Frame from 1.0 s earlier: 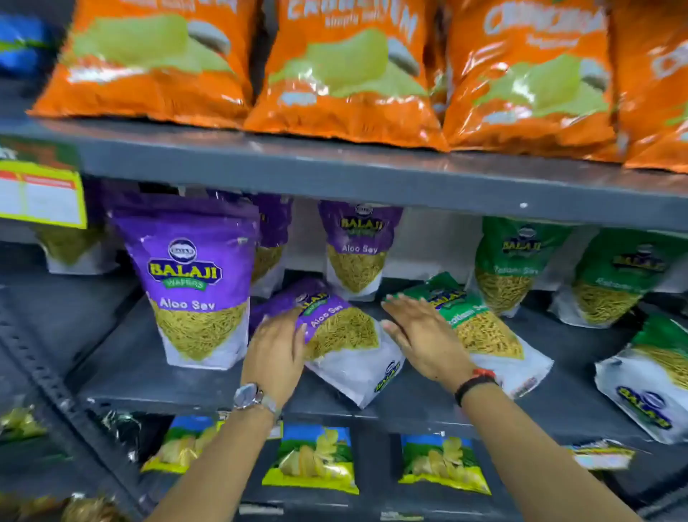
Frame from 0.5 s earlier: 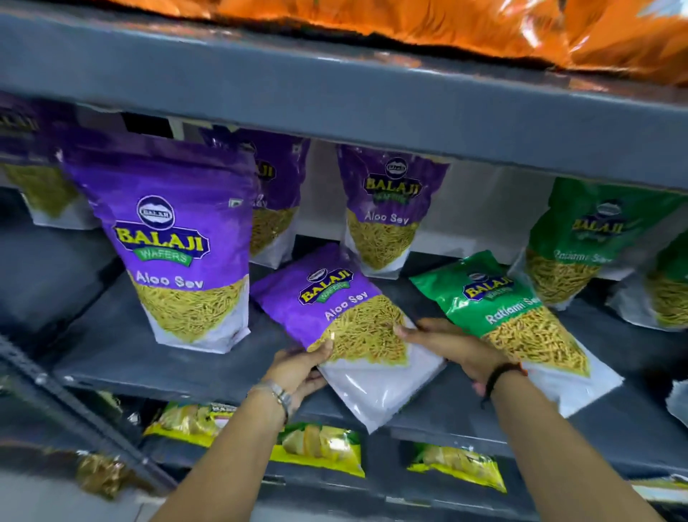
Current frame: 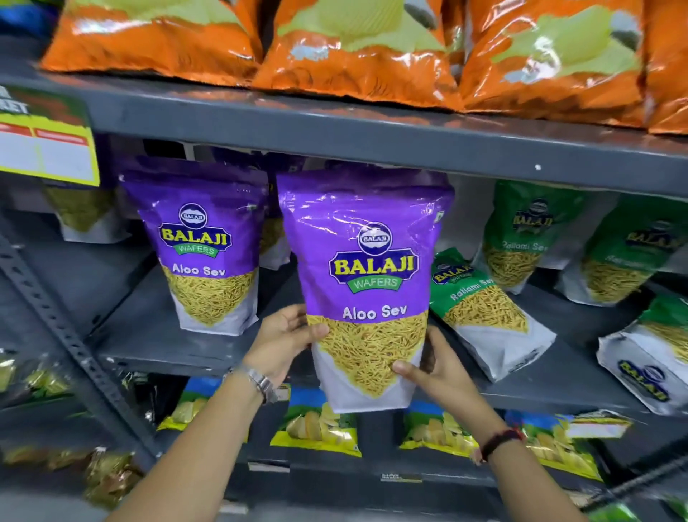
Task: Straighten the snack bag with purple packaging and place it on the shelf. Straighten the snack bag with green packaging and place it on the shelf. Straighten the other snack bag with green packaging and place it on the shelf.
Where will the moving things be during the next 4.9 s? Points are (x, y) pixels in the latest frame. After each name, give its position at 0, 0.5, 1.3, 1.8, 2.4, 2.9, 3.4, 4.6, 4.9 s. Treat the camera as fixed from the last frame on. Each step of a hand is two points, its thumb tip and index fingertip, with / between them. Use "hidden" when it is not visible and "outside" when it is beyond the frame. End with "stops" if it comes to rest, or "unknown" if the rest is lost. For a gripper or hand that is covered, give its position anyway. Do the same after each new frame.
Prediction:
purple Balaji Aloo Sev bag: (365, 288) (352, 255) (326, 269) stops
green Balaji Ratlami Sev bag: (486, 314) (486, 314) (470, 310) (471, 303) (509, 293) (502, 281) (517, 273) stops
green Balaji Ratlami Sev bag: (651, 355) (651, 355) (651, 355) (651, 355) (651, 355) (651, 355) (651, 355) (687, 340) (675, 309)
left hand: (327, 331)/(326, 310) (318, 287)/(309, 276) (457, 315)/(450, 329) (467, 323)/(463, 309) (485, 329)/(489, 310) (478, 306)/(482, 290) (614, 307)/(610, 294) (673, 376)/(666, 352) (679, 345)/(651, 317)
right hand: (388, 365)/(402, 331) (361, 311)/(378, 282) (516, 313)/(509, 308) (510, 324)/(516, 330) (535, 348)/(537, 318) (511, 328)/(520, 303) (686, 330)/outside outside outside

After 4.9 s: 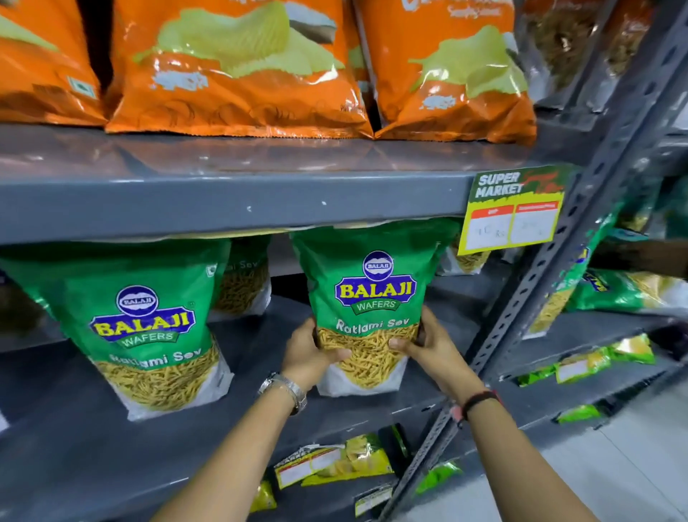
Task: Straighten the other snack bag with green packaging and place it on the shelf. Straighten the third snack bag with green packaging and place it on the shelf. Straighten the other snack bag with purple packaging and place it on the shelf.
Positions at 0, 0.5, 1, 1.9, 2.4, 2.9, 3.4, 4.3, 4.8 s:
green Balaji Ratlami Sev bag: (140, 328) (140, 328) (140, 328) (140, 328) (234, 324) (241, 322) (253, 322) stops
green Balaji Ratlami Sev bag: (369, 307) (376, 306) (389, 303) (400, 303) stops
left hand: (351, 354)/(335, 326) (351, 394)/(326, 363) (353, 382)/(335, 354) (176, 422)/(126, 389) (205, 423)/(194, 385) (207, 422)/(198, 379) (37, 494)/(3, 464) outside outside
right hand: (386, 343)/(394, 303) (379, 387)/(387, 339) (391, 379)/(400, 341) (216, 410)/(239, 353) (259, 411)/(273, 367) (262, 412)/(280, 369) (152, 447)/(170, 401) outside/(10, 423) outside/(21, 410)

